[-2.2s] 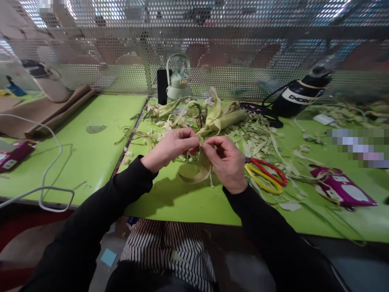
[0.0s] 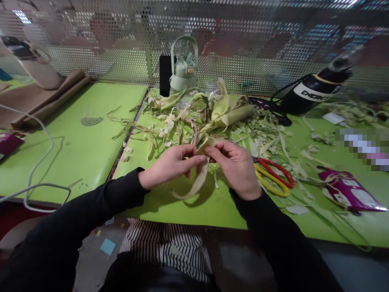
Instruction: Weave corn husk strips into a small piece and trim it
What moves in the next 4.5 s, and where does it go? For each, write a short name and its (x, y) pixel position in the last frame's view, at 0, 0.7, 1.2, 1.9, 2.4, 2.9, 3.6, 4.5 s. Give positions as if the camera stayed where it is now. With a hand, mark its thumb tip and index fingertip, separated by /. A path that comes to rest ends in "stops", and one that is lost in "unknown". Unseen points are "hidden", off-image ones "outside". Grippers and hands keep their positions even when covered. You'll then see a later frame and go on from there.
pale corn husk strip: (202, 169) (200, 167) (196, 156) (196, 152) (199, 162) (202, 163) (199, 160) (202, 165)
scissors with red and yellow handles: (266, 170) (266, 170) (259, 167) (261, 182) (252, 182) (261, 181) (265, 165) (265, 165)
left hand: (210, 159)/(199, 164) (201, 150)/(206, 157) (206, 159)/(204, 164) (205, 157)/(199, 163) (214, 172)/(201, 174) (212, 173)/(203, 175) (203, 151)/(200, 163) (204, 156)/(202, 171)
right hand: (201, 148)/(207, 154) (201, 147)/(198, 146) (272, 179)/(263, 171) (246, 194)/(248, 173) (237, 196)/(243, 180) (245, 183)/(255, 181) (202, 150)/(195, 148) (207, 161)/(196, 158)

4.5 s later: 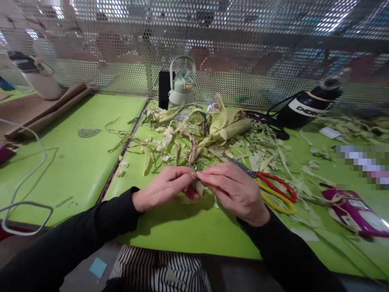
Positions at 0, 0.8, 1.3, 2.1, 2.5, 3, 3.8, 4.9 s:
pale corn husk strip: (199, 183) (200, 174) (199, 175) (199, 180) (200, 185) (197, 188) (200, 179) (199, 180)
left hand: (201, 174)/(199, 189) (204, 175)/(200, 179) (202, 175)/(197, 177) (205, 173)/(198, 176) (208, 174)/(195, 186) (207, 176)/(197, 183) (205, 178)/(199, 187) (203, 182)/(197, 191)
right hand: (204, 179)/(193, 176) (202, 175)/(201, 170) (203, 175)/(203, 176) (203, 175)/(203, 174) (207, 180)/(200, 178) (207, 185)/(195, 181) (204, 179)/(201, 179) (205, 181)/(204, 180)

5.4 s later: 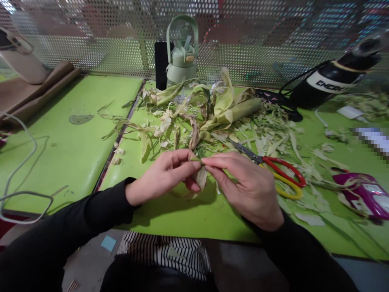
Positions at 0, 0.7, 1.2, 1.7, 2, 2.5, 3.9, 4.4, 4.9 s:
pale corn husk strip: (201, 174) (203, 169) (201, 173) (197, 166) (197, 177) (199, 180) (197, 172) stops
left hand: (207, 164)/(198, 174) (208, 163)/(201, 169) (215, 167)/(203, 168) (205, 166)/(200, 168) (213, 165)/(196, 170) (211, 163)/(198, 173) (207, 171)/(198, 171) (204, 178)/(198, 175) (205, 171)/(199, 169)

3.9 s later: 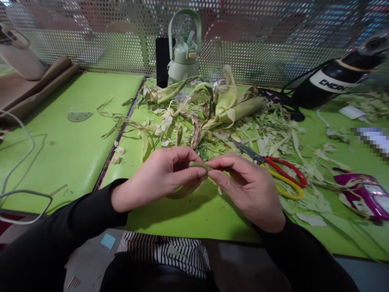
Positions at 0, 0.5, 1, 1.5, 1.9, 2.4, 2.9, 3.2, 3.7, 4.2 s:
pale corn husk strip: (199, 172) (196, 173) (199, 173) (200, 186) (199, 182) (198, 180) (199, 182) (196, 182) (198, 185) (198, 181)
left hand: (210, 171)/(201, 172) (207, 178)/(200, 175) (208, 171)/(202, 170) (219, 174)/(202, 178) (206, 172)/(200, 172) (205, 177)/(199, 173) (206, 175)/(199, 171) (201, 177)/(197, 176) stops
right hand: (206, 170)/(206, 167) (206, 171)/(203, 170) (205, 169)/(205, 165) (209, 172)/(207, 173) (204, 171)/(205, 167) (205, 174)/(200, 173) (205, 174)/(207, 170) (206, 176)/(209, 173) (205, 176)/(205, 177) (201, 178)/(207, 166)

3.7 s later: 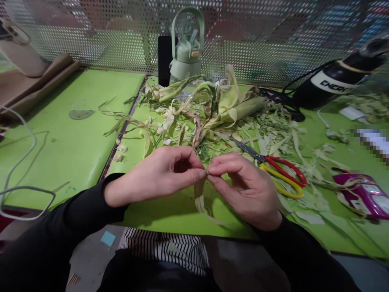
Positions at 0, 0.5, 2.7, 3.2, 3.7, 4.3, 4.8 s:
pale corn husk strip: (201, 183) (200, 179) (189, 129) (189, 115) (187, 123) (190, 127) (199, 132)
scissors with red and yellow handles: (275, 169) (275, 169) (311, 150) (231, 178) (222, 178) (223, 185) (264, 177)
left hand: (206, 174)/(199, 174) (203, 174)/(198, 175) (187, 128)/(177, 127) (186, 119)/(177, 118) (191, 123)/(182, 121) (195, 131)/(185, 127) (203, 140)/(194, 129)
right hand: (208, 175)/(208, 175) (203, 176)/(209, 164) (301, 160)/(312, 163) (214, 187)/(227, 174) (210, 186)/(214, 179) (207, 193)/(214, 190) (261, 170)/(269, 170)

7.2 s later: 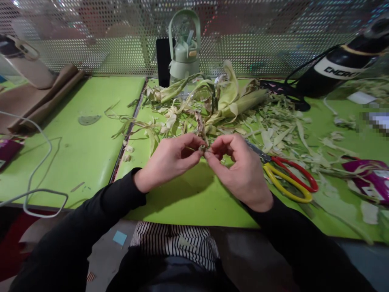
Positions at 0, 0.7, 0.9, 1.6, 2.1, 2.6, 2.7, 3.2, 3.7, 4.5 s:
pale corn husk strip: (204, 150) (202, 151) (198, 145) (201, 154) (196, 140) (192, 128) (191, 125) (189, 122) (193, 129) (202, 142)
scissors with red and yellow handles: (280, 170) (280, 170) (280, 170) (280, 170) (274, 165) (264, 164) (244, 167) (230, 171) (228, 176) (270, 174)
left hand: (202, 152)/(203, 149) (197, 151)/(200, 148) (197, 156)/(201, 143) (200, 152)/(198, 148) (193, 137)/(195, 136) (187, 126)/(185, 126) (186, 123)/(182, 124) (190, 122)/(183, 118) (197, 130)/(188, 123) (202, 141)/(196, 130)
right hand: (207, 152)/(212, 150) (202, 155)/(207, 167) (198, 150)/(199, 149) (208, 150)/(205, 146) (285, 177)/(290, 177) (234, 175)/(244, 164) (225, 177)/(237, 163) (215, 183)/(224, 165) (211, 185)/(221, 174) (262, 175)/(276, 180)

